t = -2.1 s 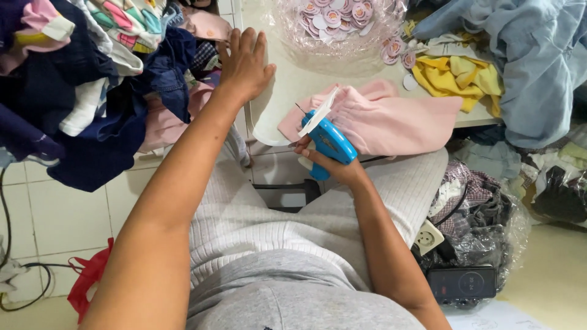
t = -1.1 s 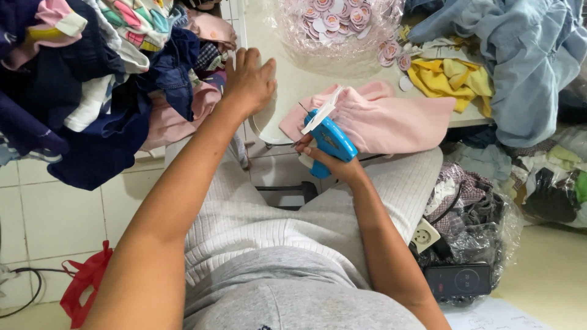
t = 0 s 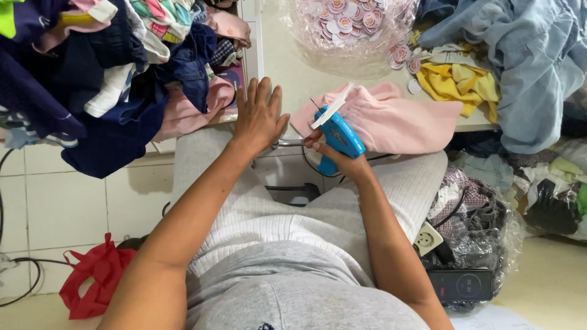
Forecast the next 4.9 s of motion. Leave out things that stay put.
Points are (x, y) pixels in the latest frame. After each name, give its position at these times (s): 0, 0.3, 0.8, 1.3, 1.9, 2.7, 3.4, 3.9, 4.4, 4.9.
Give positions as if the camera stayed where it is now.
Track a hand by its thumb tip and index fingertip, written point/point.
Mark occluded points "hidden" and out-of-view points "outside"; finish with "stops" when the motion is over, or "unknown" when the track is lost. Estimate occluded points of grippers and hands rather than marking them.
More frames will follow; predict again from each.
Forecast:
left hand: (288, 115)/(278, 89) (280, 111)/(277, 88) (267, 78)/(269, 78) (267, 85)/(264, 86) (282, 113)/(281, 105) (282, 105)/(284, 105) (278, 87)/(269, 88) (267, 79)/(276, 74) (260, 89)/(265, 90) (269, 78)/(269, 80)

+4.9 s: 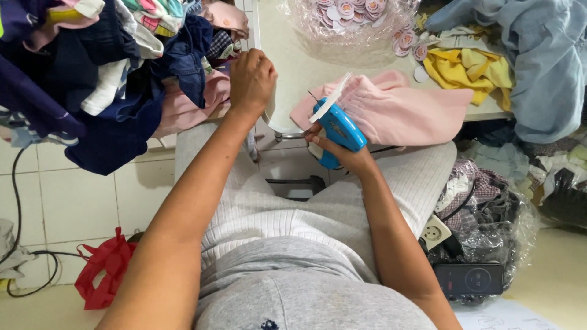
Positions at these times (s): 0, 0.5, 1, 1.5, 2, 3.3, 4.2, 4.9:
left hand: (267, 70)/(268, 72) (261, 86)/(268, 81) (277, 97)/(279, 81) (274, 101)/(270, 88) (286, 106)/(280, 87) (292, 101)/(277, 79) (287, 86)/(276, 59) (292, 74)/(272, 45)

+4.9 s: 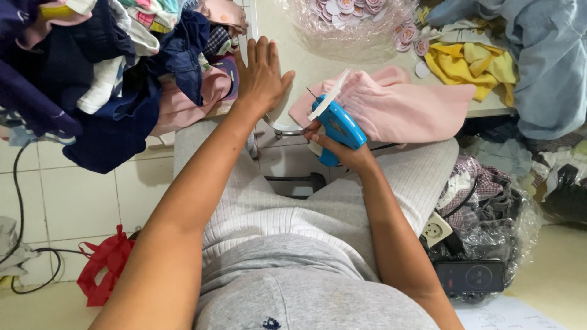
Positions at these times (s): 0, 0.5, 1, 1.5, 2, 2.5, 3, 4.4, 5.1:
left hand: (292, 71)/(272, 41) (295, 77)/(281, 47) (291, 74)/(278, 43) (291, 72)/(273, 39) (289, 77)/(273, 49) (288, 72)/(272, 48) (290, 73)/(276, 48) (295, 75)/(279, 45) (280, 47)/(263, 21)

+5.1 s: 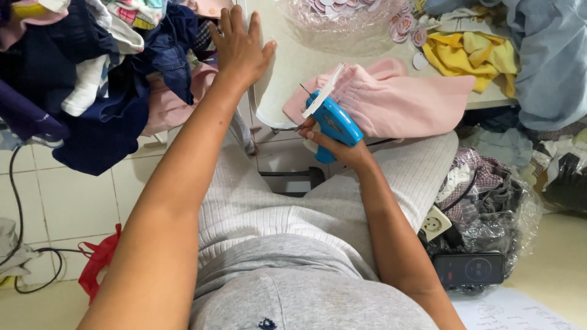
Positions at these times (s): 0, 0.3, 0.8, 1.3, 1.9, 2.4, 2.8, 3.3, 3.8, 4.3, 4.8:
left hand: (273, 40)/(254, 12) (273, 51)/(257, 28) (276, 65)/(261, 37) (260, 65)/(267, 42) (249, 53)/(257, 41) (262, 49)/(257, 51) (260, 58)/(262, 55) (259, 60)/(256, 56) (250, 48)/(255, 52) (252, 39)/(260, 39) (262, 44)/(258, 44)

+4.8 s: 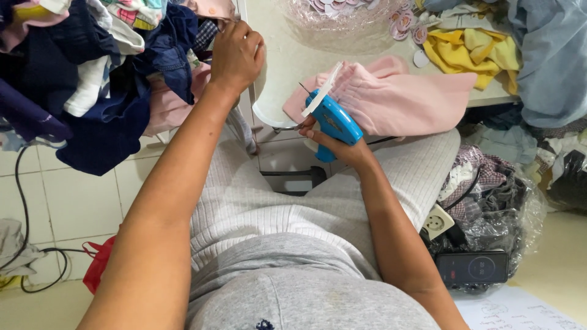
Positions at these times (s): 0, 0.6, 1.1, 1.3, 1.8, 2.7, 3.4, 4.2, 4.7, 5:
left hand: (261, 43)/(257, 43) (259, 43)/(258, 43) (249, 39)/(254, 43) (246, 55)/(246, 52) (254, 51)/(263, 46) (259, 52)/(275, 49) (253, 66)/(263, 51) (259, 68)/(261, 51) (257, 58)/(255, 37) (258, 59)/(257, 39)

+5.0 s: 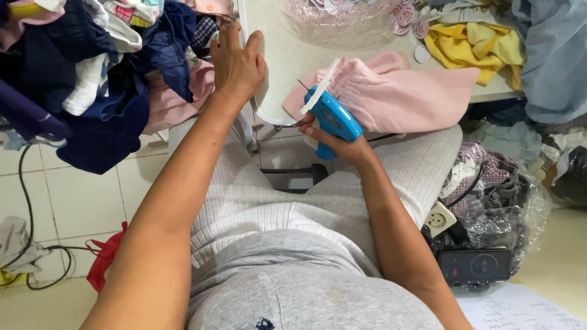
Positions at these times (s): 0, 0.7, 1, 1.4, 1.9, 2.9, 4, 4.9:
blue tagging gun: (335, 116) (338, 114) (348, 114) (352, 112) (372, 117) (387, 91) (382, 101) (378, 105)
pink garment with gathered waistband: (400, 94) (400, 94) (400, 94) (394, 97) (371, 89) (416, 96) stops
left hand: (258, 55)/(257, 35) (303, 89)/(303, 84) (309, 95)/(310, 90) (318, 98)/(313, 95) (310, 104)/(309, 97) (294, 111)/(308, 87) (306, 102)/(303, 100) (316, 129)/(313, 100)
right hand: (305, 130)/(304, 123) (303, 132)/(305, 123) (314, 125)/(314, 114) (333, 113)/(328, 103) (396, 108)/(356, 110) (394, 81)/(365, 82) (386, 90)/(360, 90) (382, 97)/(357, 95)

